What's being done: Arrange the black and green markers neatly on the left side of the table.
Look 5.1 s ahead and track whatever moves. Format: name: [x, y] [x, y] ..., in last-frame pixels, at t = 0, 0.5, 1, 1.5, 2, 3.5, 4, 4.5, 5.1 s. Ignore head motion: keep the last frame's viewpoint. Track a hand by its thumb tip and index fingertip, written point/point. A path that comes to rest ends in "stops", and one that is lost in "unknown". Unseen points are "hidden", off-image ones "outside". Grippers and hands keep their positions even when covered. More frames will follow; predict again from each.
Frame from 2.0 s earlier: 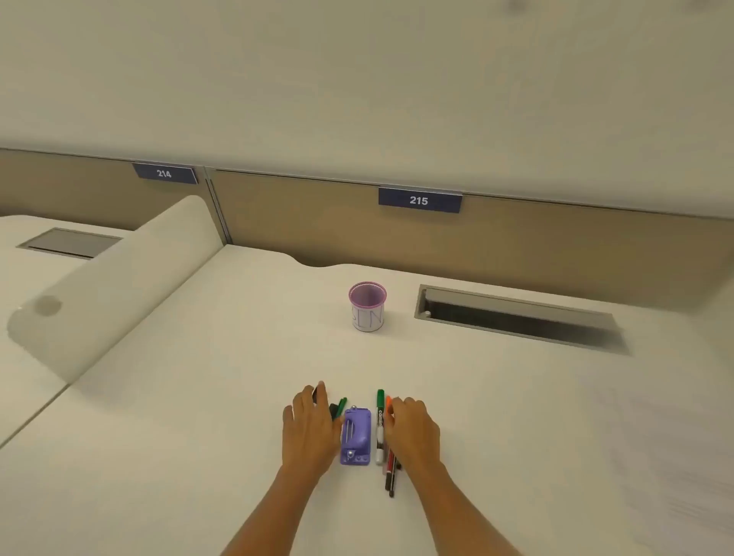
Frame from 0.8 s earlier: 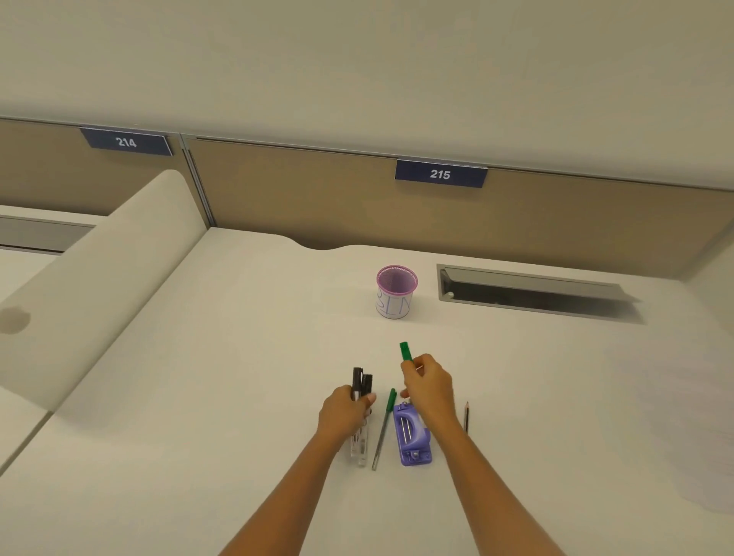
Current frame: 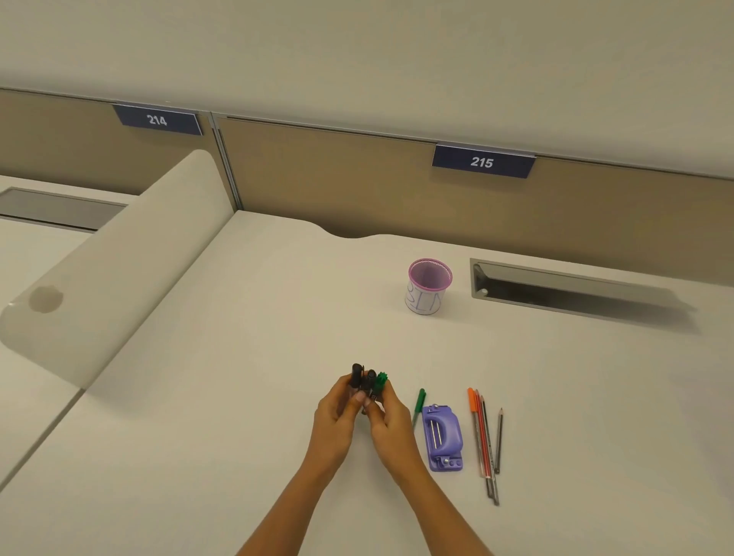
pair of black-capped markers: [362, 384] [343, 383] [274, 368] [250, 363] [251, 363] [252, 365] [252, 365] [252, 365] [246, 360]
green-capped white marker: [378, 386] [353, 381] [275, 365] [240, 352] [236, 346] [301, 368] [301, 368] [301, 368] [294, 366]
left hand: [361, 394]/[363, 372] [341, 385]/[339, 366] [275, 362]/[276, 359] [249, 356]/[244, 354] [246, 357]/[245, 351] [400, 416]/[386, 406] [416, 428]/[396, 420] [344, 374]/[338, 375] [247, 363]/[235, 357]
right hand: [367, 398]/[363, 378] [347, 384]/[350, 372] [275, 367]/[283, 365] [244, 363]/[263, 360] [274, 362]/[273, 359] [468, 404]/[479, 398] [478, 406]/[483, 397] [413, 378]/[410, 373] [315, 371]/[318, 370]

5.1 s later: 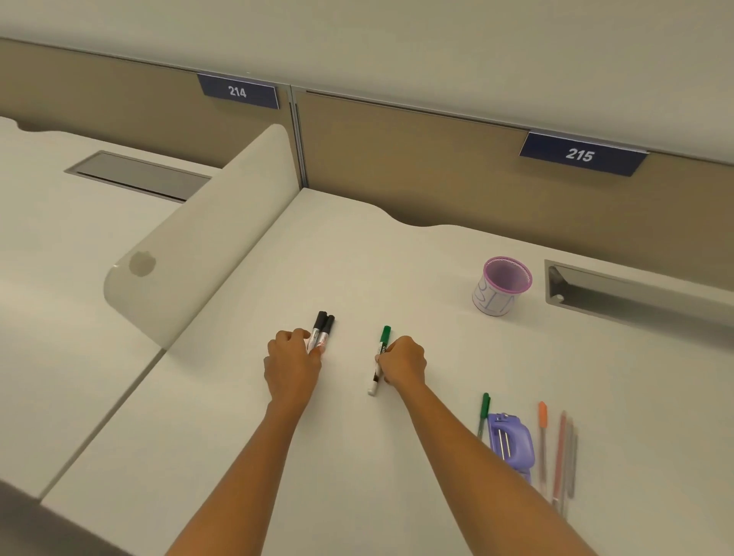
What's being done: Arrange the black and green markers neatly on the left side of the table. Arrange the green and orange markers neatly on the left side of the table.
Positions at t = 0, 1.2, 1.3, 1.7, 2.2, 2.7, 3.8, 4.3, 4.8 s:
green-capped white marker: [378, 360] [323, 344] [324, 344] [327, 347] stops
thin green pen: [483, 417] [483, 417] [483, 417] [483, 417] [483, 417] [483, 417] [483, 417] [483, 409] [451, 381]
thin orange pen: [542, 444] [542, 444] [542, 444] [542, 444] [542, 444] [542, 444] [546, 454] [545, 422] [465, 375]
left hand: [316, 345]/[304, 337] [308, 340]/[310, 336] [305, 339]/[309, 338] [303, 341]/[307, 338] [303, 339]/[300, 332] [309, 335]/[300, 327] [485, 420]/[470, 412] [481, 416]/[473, 413] [451, 379]/[445, 374]
right hand: [379, 361]/[381, 360] [328, 349]/[330, 346] [328, 348]/[331, 346] [330, 351]/[332, 350] [327, 350]/[331, 352] [342, 348]/[342, 351] [544, 414]/[560, 422] [539, 410]/[551, 419] [461, 377]/[464, 370]

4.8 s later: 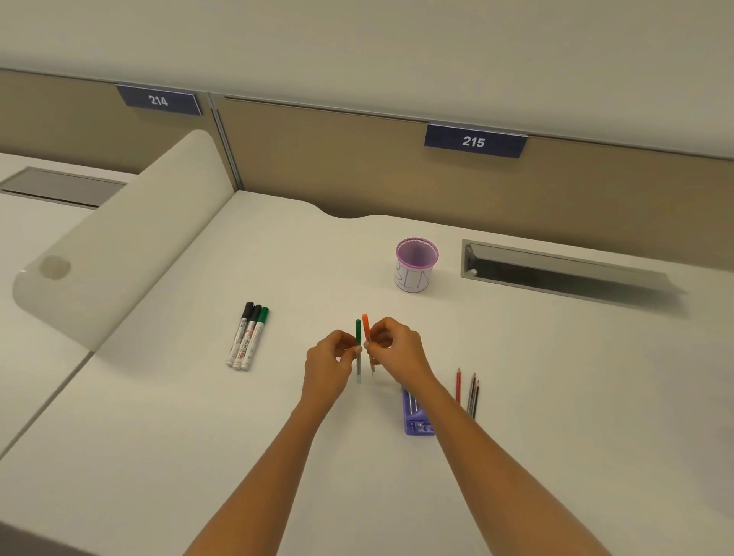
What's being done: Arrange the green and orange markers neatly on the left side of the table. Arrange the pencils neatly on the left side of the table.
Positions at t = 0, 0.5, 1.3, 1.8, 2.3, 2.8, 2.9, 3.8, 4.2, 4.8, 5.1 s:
thin green pen: [358, 349] [347, 347] [271, 343] [262, 338] stops
thin orange pen: [369, 342] [353, 348] [275, 334] [269, 338] stops
bunch of pencils: [469, 394] [469, 394] [469, 394] [469, 394] [469, 394] [469, 394] [469, 394] [462, 420] [465, 423] [446, 378] [402, 346]
left hand: [357, 347]/[354, 344] [344, 354]/[347, 347] [228, 334]/[231, 325] [225, 331]/[230, 334] [225, 329]/[234, 339] [252, 319]/[242, 306] [270, 316]/[263, 304] [444, 363]/[436, 362] [437, 376]/[433, 375] [440, 359]/[438, 355] [404, 336]/[407, 328]
right hand: [366, 343]/[368, 338] [353, 353]/[350, 347] [270, 342]/[272, 339] [266, 336]/[269, 336] [271, 333]/[271, 335] [317, 331]/[313, 330] [339, 326]/[336, 324] [454, 407]/[474, 407] [461, 413]/[471, 409] [442, 366]/[443, 368] [403, 342]/[401, 334]

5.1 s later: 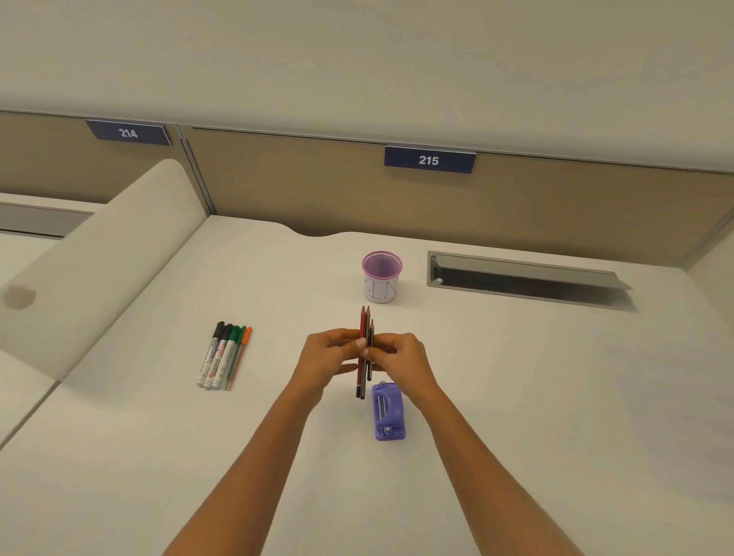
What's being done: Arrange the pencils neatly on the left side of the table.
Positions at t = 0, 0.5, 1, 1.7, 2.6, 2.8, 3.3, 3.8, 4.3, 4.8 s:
bunch of pencils: [365, 352] [310, 368] [306, 360] [309, 358] [257, 361] [250, 359] [247, 358] stops
left hand: [364, 341]/[367, 334] [311, 369]/[315, 358] [301, 363]/[308, 349] [301, 368]/[308, 354] [220, 350]/[223, 342] [200, 350]/[198, 345] [200, 349]/[196, 351] [197, 347]/[197, 349] [195, 350]/[198, 351] [190, 355]/[193, 358]
right hand: [364, 347]/[363, 341] [315, 373]/[311, 364] [310, 366]/[303, 353] [311, 371]/[307, 363] [251, 370]/[256, 370] [246, 368]/[250, 370] [234, 364]/[249, 366] [236, 361]/[250, 363] [242, 360]/[247, 366] [261, 362]/[257, 366]

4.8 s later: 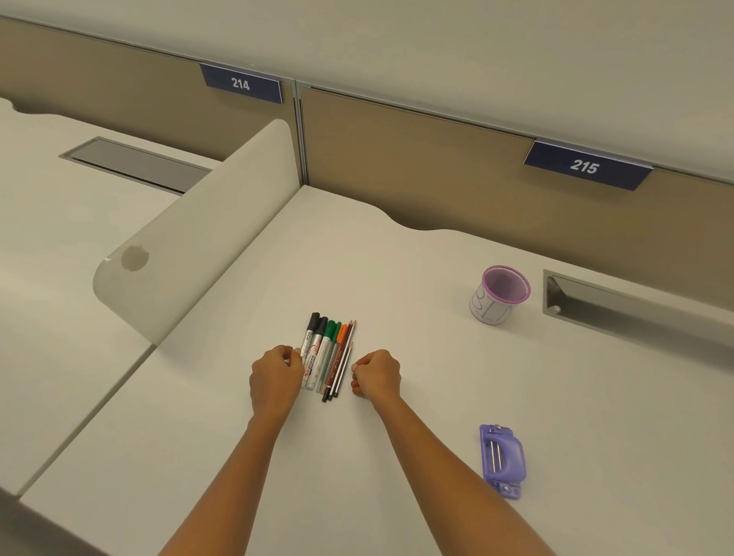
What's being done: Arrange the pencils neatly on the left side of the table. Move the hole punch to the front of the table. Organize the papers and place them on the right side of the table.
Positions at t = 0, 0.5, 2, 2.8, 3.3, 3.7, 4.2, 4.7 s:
purple hole punch: [502, 460] [502, 460] [551, 467] [639, 394] [638, 360] [636, 353] stops
left hand: [292, 350]/[292, 351] [338, 357]/[334, 345] [546, 461]/[534, 454] [643, 380]/[606, 369] [634, 346]/[606, 344] [632, 341]/[607, 337] [624, 368]/[597, 352] [678, 448]/[642, 421]
right hand: [361, 369]/[355, 372] [411, 384]/[406, 383] [568, 473]/[566, 453] [664, 392]/[660, 404] [663, 356]/[668, 373] [660, 352]/[661, 365] [661, 372]/[670, 378] [706, 458]/[714, 458]

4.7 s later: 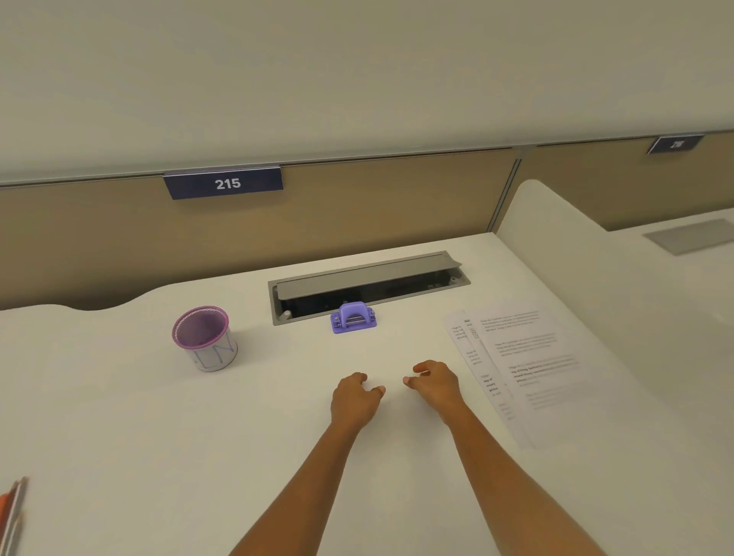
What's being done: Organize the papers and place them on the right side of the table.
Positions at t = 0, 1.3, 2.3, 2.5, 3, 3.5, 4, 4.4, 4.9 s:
stack of printed papers: [522, 365] [508, 372] [500, 331] [489, 362] [457, 320] [471, 323] [481, 395] [460, 349] [484, 315]
left hand: [384, 387]/[366, 377] [500, 376]/[484, 377] [475, 353]/[471, 329] [471, 359]/[472, 341] [430, 336]/[433, 323] [408, 359]/[396, 339] [423, 410]/[425, 395] [407, 380]/[413, 370] [439, 387]/[422, 373]
right hand: [409, 379]/[419, 372] [533, 366]/[557, 361] [552, 333]/[540, 317] [534, 353]/[519, 334] [557, 343]/[546, 320] [553, 357]/[536, 343] [554, 412]/[528, 390] [589, 369]/[553, 344] [527, 346]/[522, 320]

